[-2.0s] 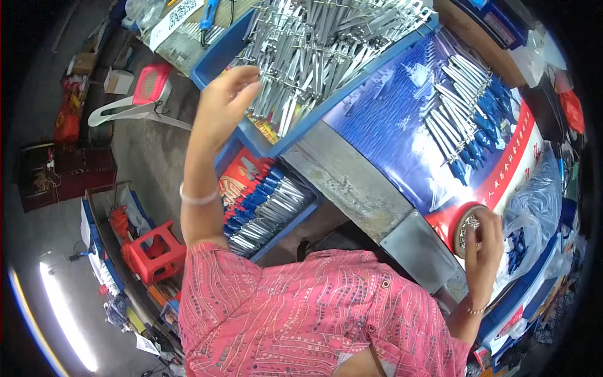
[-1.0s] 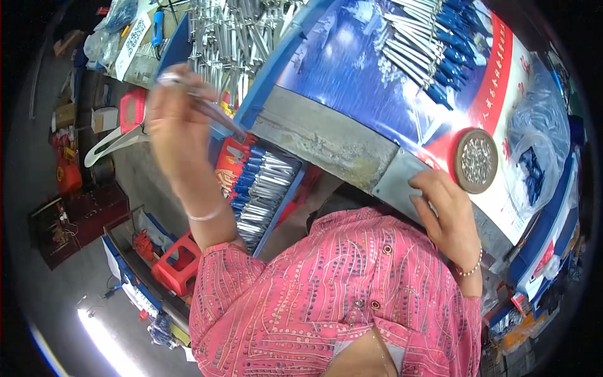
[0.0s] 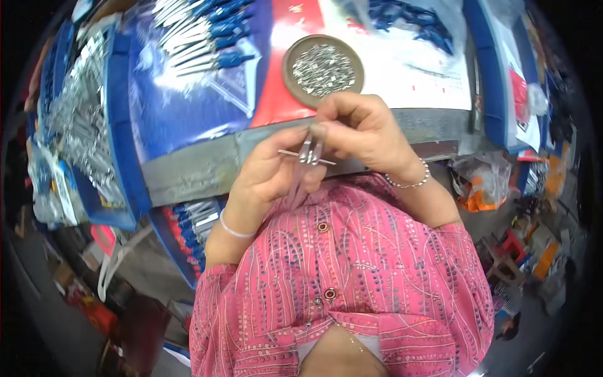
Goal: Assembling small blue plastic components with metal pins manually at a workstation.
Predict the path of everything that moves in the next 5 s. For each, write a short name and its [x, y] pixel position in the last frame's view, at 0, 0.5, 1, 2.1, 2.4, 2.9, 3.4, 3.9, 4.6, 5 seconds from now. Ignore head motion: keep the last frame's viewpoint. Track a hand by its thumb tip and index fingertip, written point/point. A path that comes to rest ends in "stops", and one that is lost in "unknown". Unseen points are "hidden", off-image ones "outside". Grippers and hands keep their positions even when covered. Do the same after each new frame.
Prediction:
metal compass legs: [305, 162] [281, 147] [289, 153] [286, 164] [285, 163] [293, 149] [292, 149] [286, 159] [278, 171] [273, 172]
blue plastic compass head: hidden [378, 24] [413, 30] [296, 112] [295, 121] [297, 109] [292, 109] [291, 105] [276, 136] [269, 138]
left hand: [296, 118]/[328, 127] [267, 125]/[293, 131] [284, 118]/[309, 127] [276, 124]/[312, 134] [277, 121]/[313, 131] [278, 101]/[315, 114] [272, 102]/[307, 112] unknown
right hand: [317, 127]/[321, 131] [394, 28]/[392, 20] [421, 46]/[418, 33] [291, 83]/[294, 88] [283, 98]/[295, 105] [285, 78]/[287, 92] [280, 75]/[284, 92] [280, 70]/[284, 88] [257, 104]/[266, 121] [254, 109]/[259, 119]

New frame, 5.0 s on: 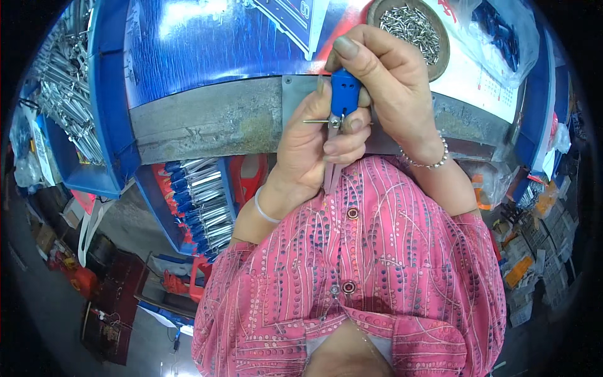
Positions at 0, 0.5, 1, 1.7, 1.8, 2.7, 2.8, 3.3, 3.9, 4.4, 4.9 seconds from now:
metal compass legs: [336, 138] [333, 129] [319, 117] [338, 119] [341, 119] [360, 124] [365, 131] [350, 121] [348, 117] [356, 116] [361, 123]
blue plastic compass head: [345, 92] [342, 83] [322, 66] [348, 69] [352, 71] [373, 80] [384, 89] [366, 74] [362, 70] [372, 71] [380, 68]
small metal pin: hidden hidden hidden [406, 59] [391, 68] [377, 70] [375, 70] [368, 70] [361, 67] [372, 70] [370, 71]
small metal pin: hidden hidden hidden hidden hidden hidden hidden hidden hidden [410, 34] [401, 49]
left hand: [313, 80]/[363, 100] [308, 69]/[356, 90] [292, 58]/[344, 68] [315, 58]/[366, 76] [319, 59]/[372, 78] [356, 82]/[371, 89] [363, 90]/[379, 93] [339, 60]/[384, 85] [330, 55]/[384, 76] [339, 53]/[394, 81] [338, 59]/[393, 80]
right hand: [341, 48]/[335, 64] [333, 40]/[328, 54] [425, 45]/[422, 28] [424, 62]/[423, 50] [412, 77]/[413, 65] [386, 100]/[393, 77] [392, 96]/[388, 71] [427, 45]/[426, 32] [428, 45]/[433, 36] [428, 38]/[423, 22] [408, 44]/[406, 28]

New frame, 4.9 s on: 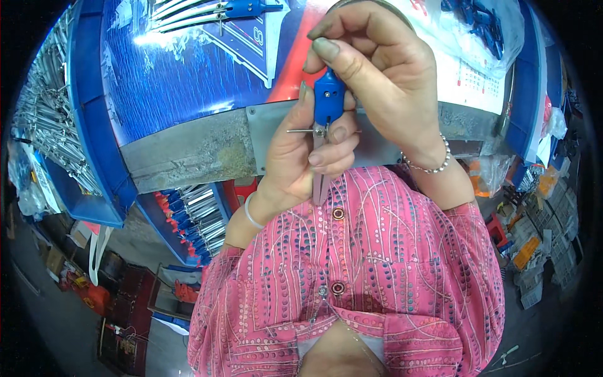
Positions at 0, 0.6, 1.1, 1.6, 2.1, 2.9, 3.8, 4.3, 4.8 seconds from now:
metal compass legs: [321, 149] [311, 145] [318, 148] [328, 155] [336, 158] [336, 148] outside hidden hidden
blue plastic compass head: [329, 97] [319, 95] [328, 101] [349, 112] [343, 108] [334, 100] outside hidden hidden
small metal pin: [327, 94] [318, 93] [334, 102] [350, 111] hidden hidden hidden hidden hidden
small metal pin: [354, 68] [338, 99] [334, 105] [358, 113] hidden hidden hidden hidden hidden
left hand: [294, 87]/[350, 100] [277, 87]/[334, 102] [294, 97]/[331, 105] [316, 89]/[365, 118] [344, 119]/[350, 114] [343, 104]/[353, 105] [59, 204]/[51, 173] [63, 172]/[59, 170] [87, 170]/[82, 169]
right hand: [347, 73]/[342, 56] [360, 105]/[360, 89] [352, 109]/[358, 98] [360, 84]/[340, 76] [353, 87]/[340, 92] [344, 83]/[334, 88] outside [342, 79]/[314, 50] [345, 151]/[330, 132]

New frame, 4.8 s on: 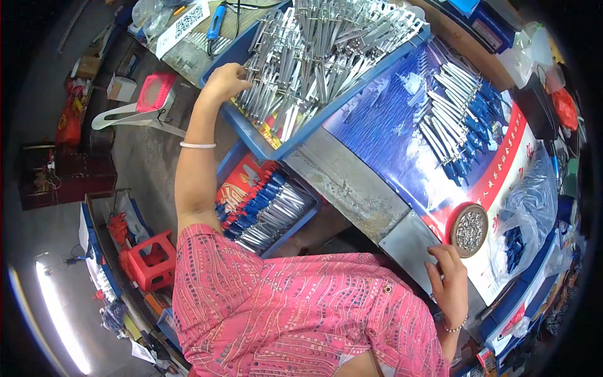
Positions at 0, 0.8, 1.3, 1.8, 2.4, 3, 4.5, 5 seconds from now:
metal compass legs: hidden hidden [273, 35] [447, 251] [450, 278] [463, 272] [435, 257] [437, 259]
left hand: [248, 84]/[241, 76] [276, 29]/[265, 15] [278, 14]/[279, 10] [452, 255]/[460, 238] [460, 254]/[457, 267] [471, 248]/[473, 267] [446, 234]/[453, 255] [448, 235]/[458, 256]
right hand: [432, 266]/[435, 253] [419, 269]/[422, 257] [422, 268]/[427, 253] [429, 271]/[426, 266] [472, 271]/[469, 274] [492, 257]/[488, 258] [490, 227]/[483, 223] [490, 231]/[481, 225]

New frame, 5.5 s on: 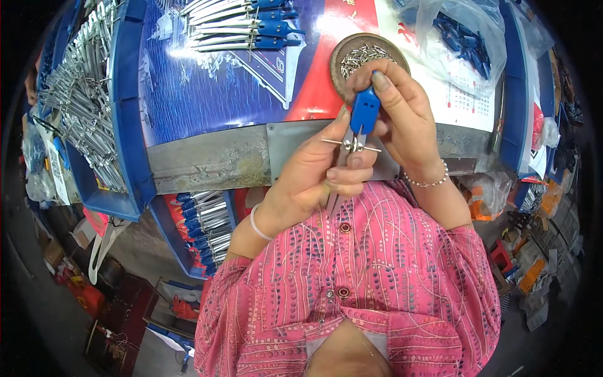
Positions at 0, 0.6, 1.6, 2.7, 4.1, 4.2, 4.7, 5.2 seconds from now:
metal compass legs: [348, 158] [350, 159] [347, 159] [322, 155] [325, 149] [325, 149] [326, 150] [331, 148]
blue plastic compass head: [366, 111] [368, 116] [363, 117] [334, 113] [338, 108] stops
left hand: [339, 111]/[381, 131] [340, 111]/[380, 135] [335, 107]/[380, 136] [312, 107]/[351, 122] unknown
right hand: [378, 79]/[360, 82] [384, 75]/[365, 87] [379, 74]/[360, 91] [341, 69]/[332, 86] [341, 66]/[331, 83] [342, 62]/[334, 84] [344, 69]/[333, 84] [346, 72]/[334, 84]

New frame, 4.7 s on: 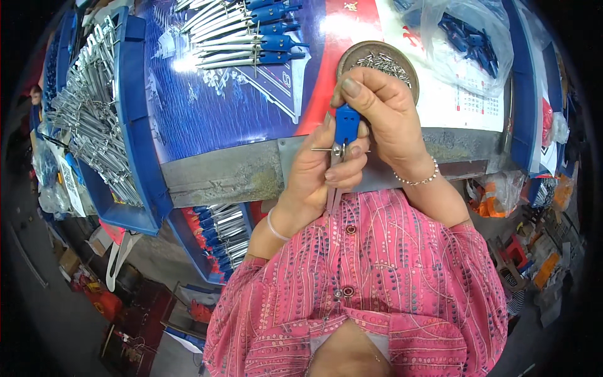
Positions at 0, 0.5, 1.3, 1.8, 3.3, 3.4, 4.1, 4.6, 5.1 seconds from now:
metal compass legs: [336, 164] [342, 162] [311, 156] [310, 157] [318, 160] [318, 159] [330, 162] [337, 168] [345, 181]
blue plastic compass head: [347, 124] [351, 124] [312, 111] [312, 114] [324, 120] [323, 119] [339, 122] [351, 129] [364, 150]
left hand: [321, 115]/[361, 132] [323, 111]/[367, 130] [292, 108]/[329, 118] [288, 112]/[327, 118] [301, 115]/[340, 122] [300, 112]/[339, 120] [314, 113]/[353, 122] [327, 121]/[358, 124] [346, 137]/[372, 139]
right hand: [350, 84]/[340, 98] [352, 87]/[341, 99] [381, 79]/[378, 68] [393, 84]/[393, 78] [390, 84]/[390, 73] [391, 83]/[393, 74] [384, 130]/[376, 116] [364, 141]/[367, 127] [368, 158]/[355, 120]

